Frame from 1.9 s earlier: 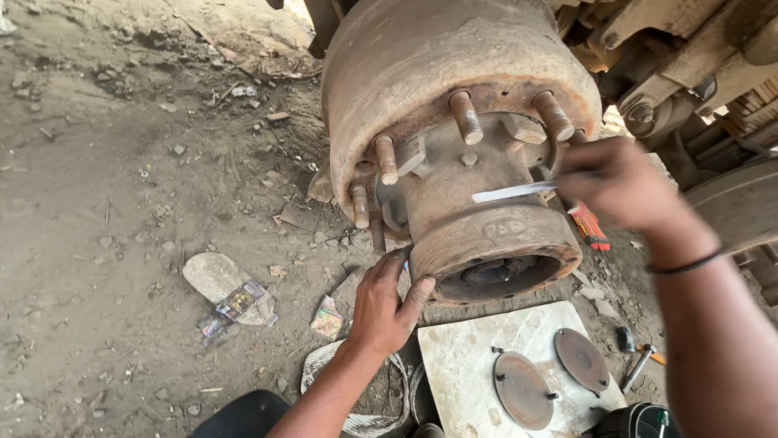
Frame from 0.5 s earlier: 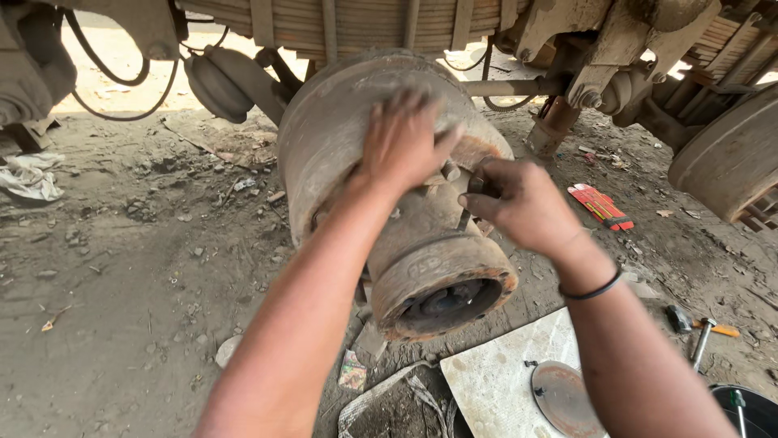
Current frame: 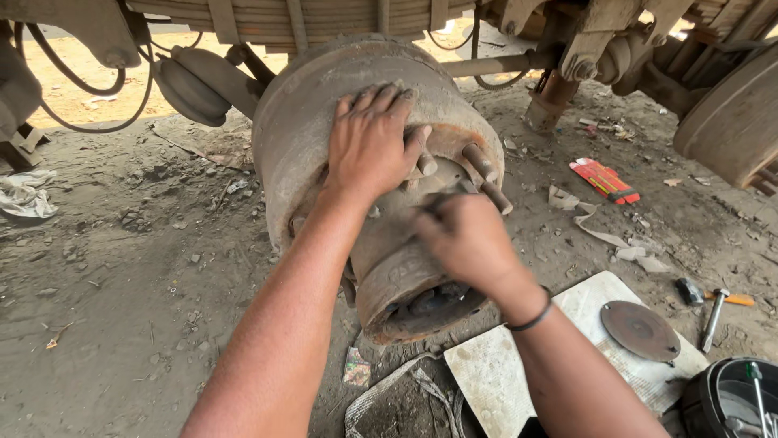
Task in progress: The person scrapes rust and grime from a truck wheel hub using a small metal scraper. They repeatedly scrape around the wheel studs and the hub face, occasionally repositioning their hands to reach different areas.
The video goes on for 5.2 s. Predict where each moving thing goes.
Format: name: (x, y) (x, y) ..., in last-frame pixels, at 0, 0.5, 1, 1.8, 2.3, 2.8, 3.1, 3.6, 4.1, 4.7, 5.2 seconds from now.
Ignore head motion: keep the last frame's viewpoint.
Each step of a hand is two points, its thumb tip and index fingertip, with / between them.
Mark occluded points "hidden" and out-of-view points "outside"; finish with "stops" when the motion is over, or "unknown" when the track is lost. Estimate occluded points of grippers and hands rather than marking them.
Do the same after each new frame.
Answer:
thin metal scraper with black handle: (479, 210) (485, 221) (519, 220) (458, 180) (461, 194) (439, 205) (474, 198) (458, 204) (470, 195) (458, 193) (470, 187)
left hand: (425, 130)/(404, 96) (428, 125)/(407, 95) (431, 122)/(408, 91) (428, 123)/(406, 93) (429, 119)/(408, 92) (435, 117)/(415, 89) stops
right hand: (427, 217)/(436, 222) (481, 210)/(493, 221) (509, 209)/(516, 223) (464, 183)/(466, 193) (454, 194)/(469, 208) (421, 220)/(435, 228) (443, 203)/(452, 210) (447, 206)/(461, 218) (443, 206)/(452, 215) (436, 201)/(448, 212) (450, 204)/(453, 206)

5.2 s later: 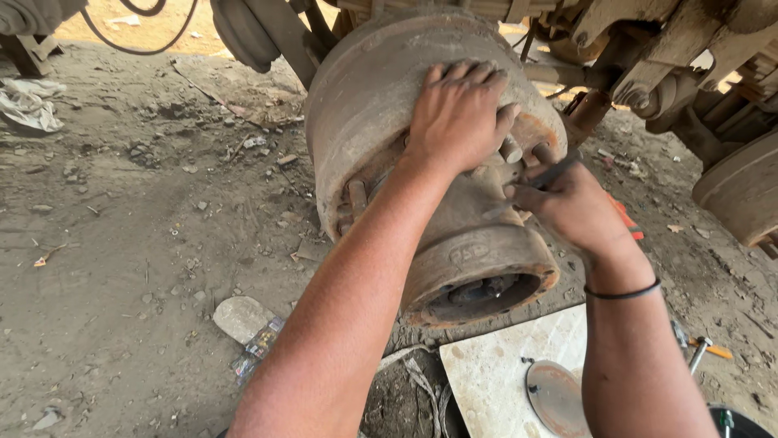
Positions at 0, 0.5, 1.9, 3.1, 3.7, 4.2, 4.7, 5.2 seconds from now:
thin metal scraper with black handle: (531, 186) (499, 198) (469, 203) (582, 226) (566, 245) (552, 230) (563, 248) (556, 247)
left hand: (514, 105)/(497, 74) (514, 106)/(494, 76) (516, 103)/(498, 76) (509, 103)/(490, 73) (495, 108)/(478, 75) (486, 104)/(472, 75) stops
right hand: (506, 200)/(508, 202) (489, 206)/(499, 217) (470, 210)/(472, 210) (556, 223)/(554, 233) (550, 245)/(543, 251) (539, 229)/(534, 234) (543, 238)/(538, 245) (541, 240)/(536, 247)

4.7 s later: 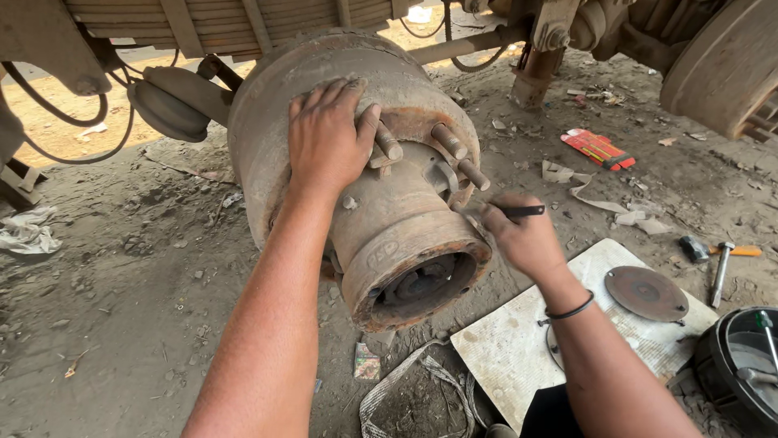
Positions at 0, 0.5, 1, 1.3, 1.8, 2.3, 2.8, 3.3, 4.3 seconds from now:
thin metal scraper with black handle: (501, 213) (499, 213) (508, 188) hidden hidden hidden (517, 197) (489, 201) (470, 211)
left hand: (376, 106)/(357, 82) (378, 104)/(358, 81) (395, 102)/(372, 75) (402, 95)/(381, 67) (401, 95)/(381, 66) (400, 102)/(377, 73) (395, 105)/(375, 77) (374, 110)/(354, 83) (367, 114)/(349, 87)
right hand: (478, 210)/(479, 217) (482, 211)/(482, 219) (494, 192)/(498, 211) (485, 203)/(491, 220) (433, 199)/(435, 213) (392, 192)/(392, 201) (493, 198)/(487, 202) (469, 202)/(464, 209) (455, 204)/(458, 205)

